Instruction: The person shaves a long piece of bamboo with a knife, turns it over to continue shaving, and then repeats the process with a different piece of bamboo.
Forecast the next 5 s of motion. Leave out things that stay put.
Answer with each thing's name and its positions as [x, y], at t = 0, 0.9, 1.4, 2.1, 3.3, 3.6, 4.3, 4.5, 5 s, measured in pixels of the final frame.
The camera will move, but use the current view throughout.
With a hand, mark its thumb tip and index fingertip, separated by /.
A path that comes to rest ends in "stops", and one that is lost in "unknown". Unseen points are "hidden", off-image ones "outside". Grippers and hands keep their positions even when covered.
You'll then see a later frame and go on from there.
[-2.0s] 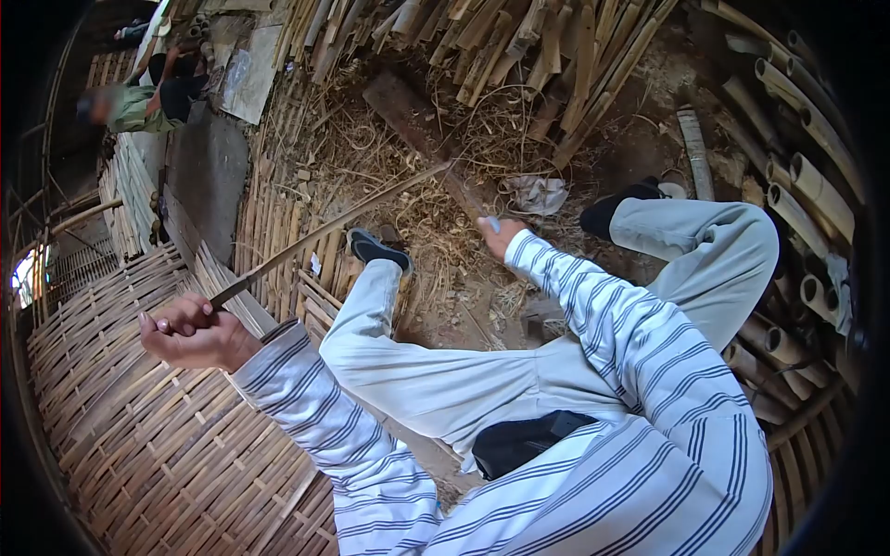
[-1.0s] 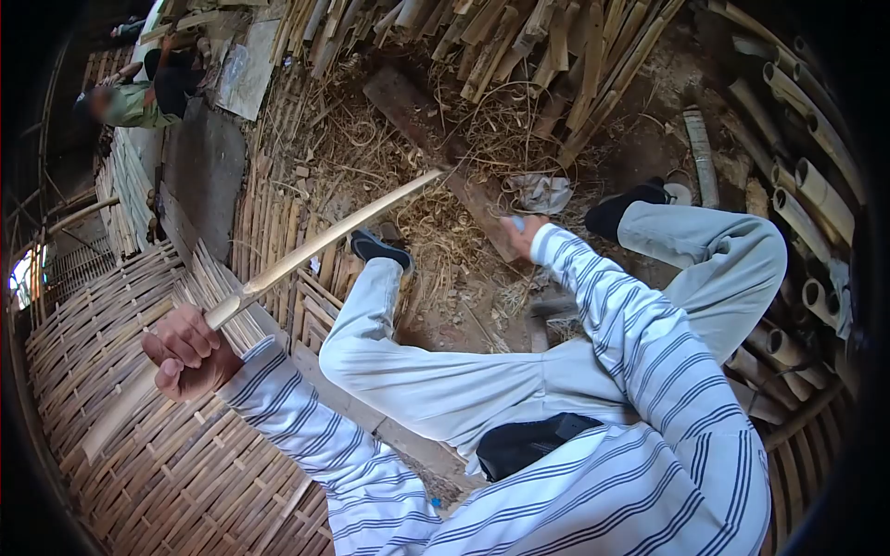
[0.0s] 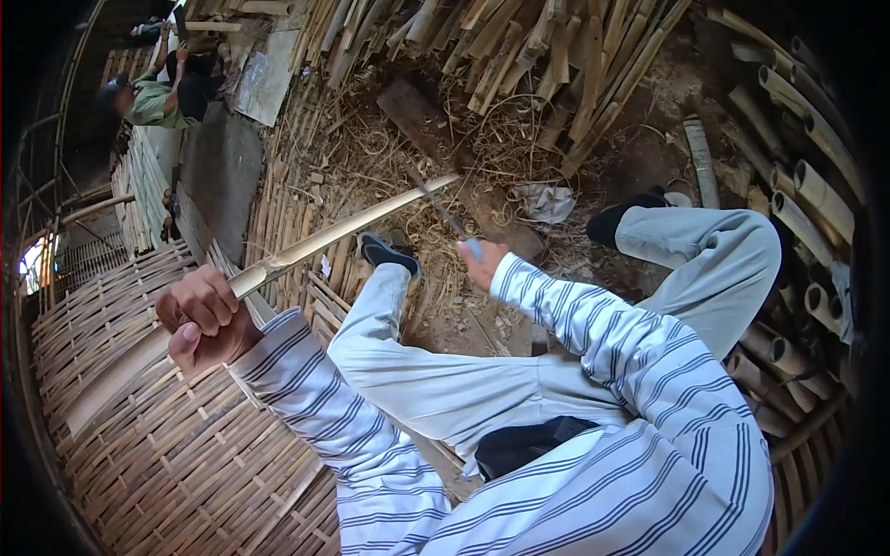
long knife with pale handle: [442, 213] [409, 227] [463, 205] [353, 253] [386, 129] [392, 140] [611, 122] [612, 114] [625, 110]
pale split bamboo strip: [282, 260] [292, 259] [291, 262] [264, 275] [173, 292] [167, 271] [238, 274] [227, 250] [184, 290]
left hand: [190, 323]/[189, 327] [196, 329]/[193, 330] [205, 339]/[198, 335] [184, 315]/[191, 332] [190, 275]/[208, 310] [194, 265]/[209, 303] [146, 298]/[183, 315] [148, 272]/[164, 269] [146, 345]/[131, 335]
right hand: [456, 247]/[469, 253] [447, 254]/[465, 262] [481, 231]/[498, 241] [408, 301]/[416, 331] [333, 220]/[365, 203] [342, 199]/[359, 197] [580, 160]/[594, 168] [582, 146]/[589, 160] [600, 140]/[600, 146]

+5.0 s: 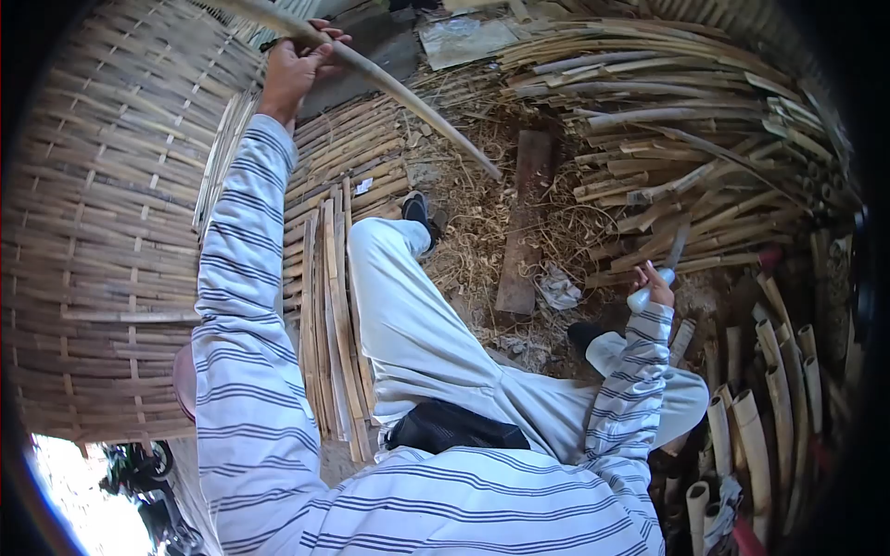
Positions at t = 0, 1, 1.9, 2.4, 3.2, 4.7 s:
long knife with pale handle: [673, 257] [646, 260] [696, 255] [790, 265] [736, 296] [739, 293]
pale split bamboo strip: [364, 65] [292, 340] [306, 275] hidden hidden hidden
left hand: [330, 45]/[330, 28] [292, 380]/[290, 380] [304, 311]/[314, 313] [383, 42]/[391, 42] [625, 184]/[607, 179] [583, 136]/[577, 122]
right hand: [648, 260]/[643, 265] [636, 259]/[634, 264] [668, 263]/[665, 266] [751, 259]/[749, 266] [747, 280]/[746, 286] [747, 279]/[746, 282]

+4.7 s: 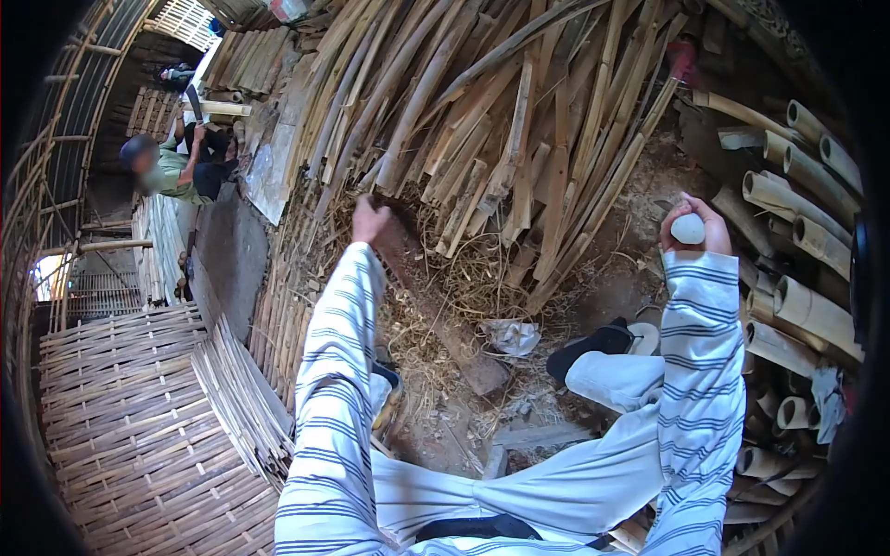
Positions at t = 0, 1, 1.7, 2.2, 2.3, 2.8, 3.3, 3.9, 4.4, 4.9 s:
long knife with pale handle: [687, 228] [623, 186] [640, 195] [626, 214] [617, 209] [635, 199] [625, 217] [627, 221] [631, 228] [665, 213]
rough splintered bamboo strip: [406, 111] [469, 95] [492, 98] [407, 167] [360, 188] [168, 356] [239, 492] [195, 459] [207, 413] [203, 464]
left hand: [384, 207]/[370, 197] [386, 201]/[394, 211] [381, 253]/[395, 253] [243, 397]/[252, 384] [203, 410]/[210, 399] unknown
right hand: [685, 192]/[687, 199] [624, 150]/[625, 156] [647, 163]/[650, 166] [633, 176]/[632, 184] [624, 175]/[622, 181] [635, 170]/[630, 174] [624, 191]/[621, 193] [626, 199]/[622, 202] [628, 203]/[626, 208] [611, 221]/[602, 226]

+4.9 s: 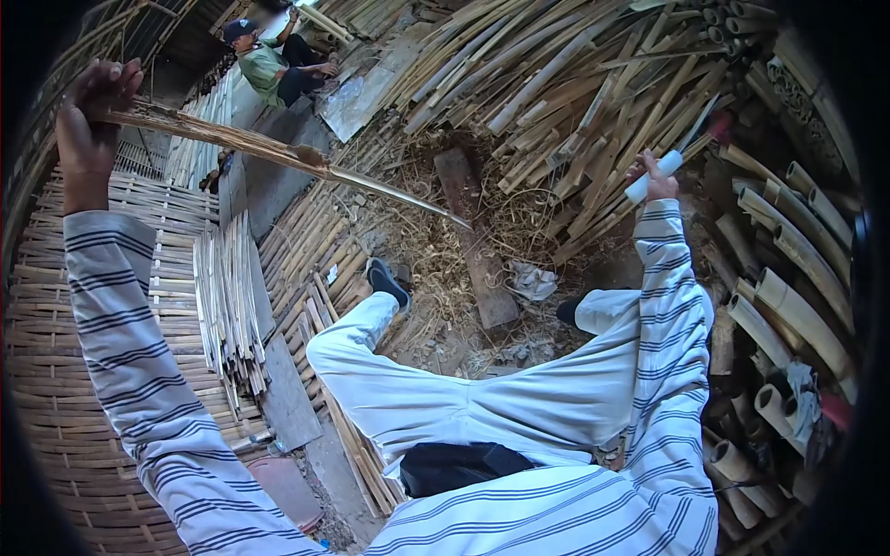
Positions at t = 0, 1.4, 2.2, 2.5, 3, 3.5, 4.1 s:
long knife with pale handle: [677, 154] [357, 215] [393, 206] [276, 190] [392, 226] [439, 235] [446, 233]
rough splintered bamboo strip: [306, 161] [284, 175] [274, 177] [289, 177] [296, 193] [285, 196] [284, 205]
left hand: [97, 70]/[109, 71] [80, 138]/[84, 152] [89, 149]/[93, 154] [76, 146]/[84, 145] [79, 156]/[81, 176] [72, 163]/[70, 187] [67, 173]/[67, 190]
right hand: [645, 150]/[639, 157] [399, 263]/[410, 275] [407, 249]/[420, 262] [300, 239]/[334, 248] [402, 263]/[408, 265] [447, 263]/[461, 277] [452, 260]/[455, 280]

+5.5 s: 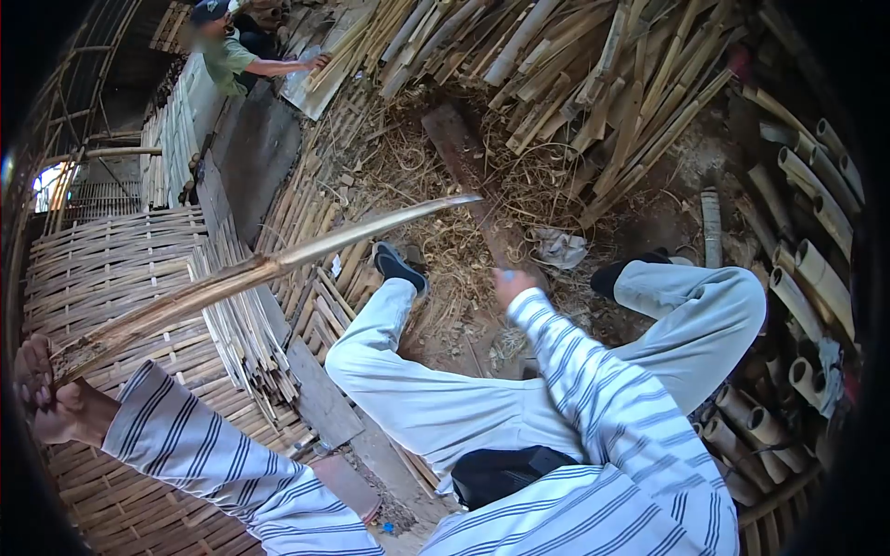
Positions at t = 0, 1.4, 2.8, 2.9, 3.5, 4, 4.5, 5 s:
long knife with pale handle: [489, 239] [355, 232] [480, 231] [476, 221] [480, 223] [460, 246] [357, 241] [382, 235]
rough splintered bamboo strip: [261, 268] [264, 243] [274, 274] [275, 264] [278, 274] [278, 264] [279, 263] [264, 262]
right hand: [486, 273]/[501, 286] [410, 303]/[428, 308] [486, 270]/[498, 288] [483, 264]/[493, 285] [490, 253]/[499, 275] [469, 270]/[477, 276] [420, 290]/[439, 289] [416, 287]/[436, 286]

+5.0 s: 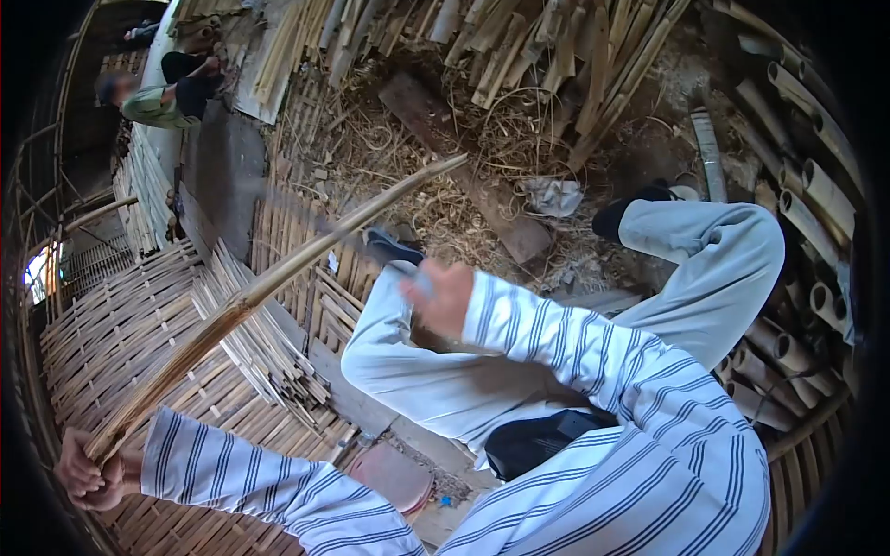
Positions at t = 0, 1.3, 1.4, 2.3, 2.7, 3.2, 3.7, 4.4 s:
long knife with pale handle: [355, 243] [391, 238] [334, 246] [388, 215] [331, 236] [374, 239] [426, 187] [365, 207]
rough splintered bamboo strip: [250, 296] [254, 307] [250, 310] [231, 299] [220, 284] [226, 280] [265, 316] [272, 324]
right hand: [404, 291]/[426, 281] [417, 272]/[441, 272] [402, 288]/[429, 281] [426, 272]/[450, 268] [413, 303]/[423, 267] [426, 278]/[444, 283] [450, 213]/[470, 237] [422, 239]/[449, 249]

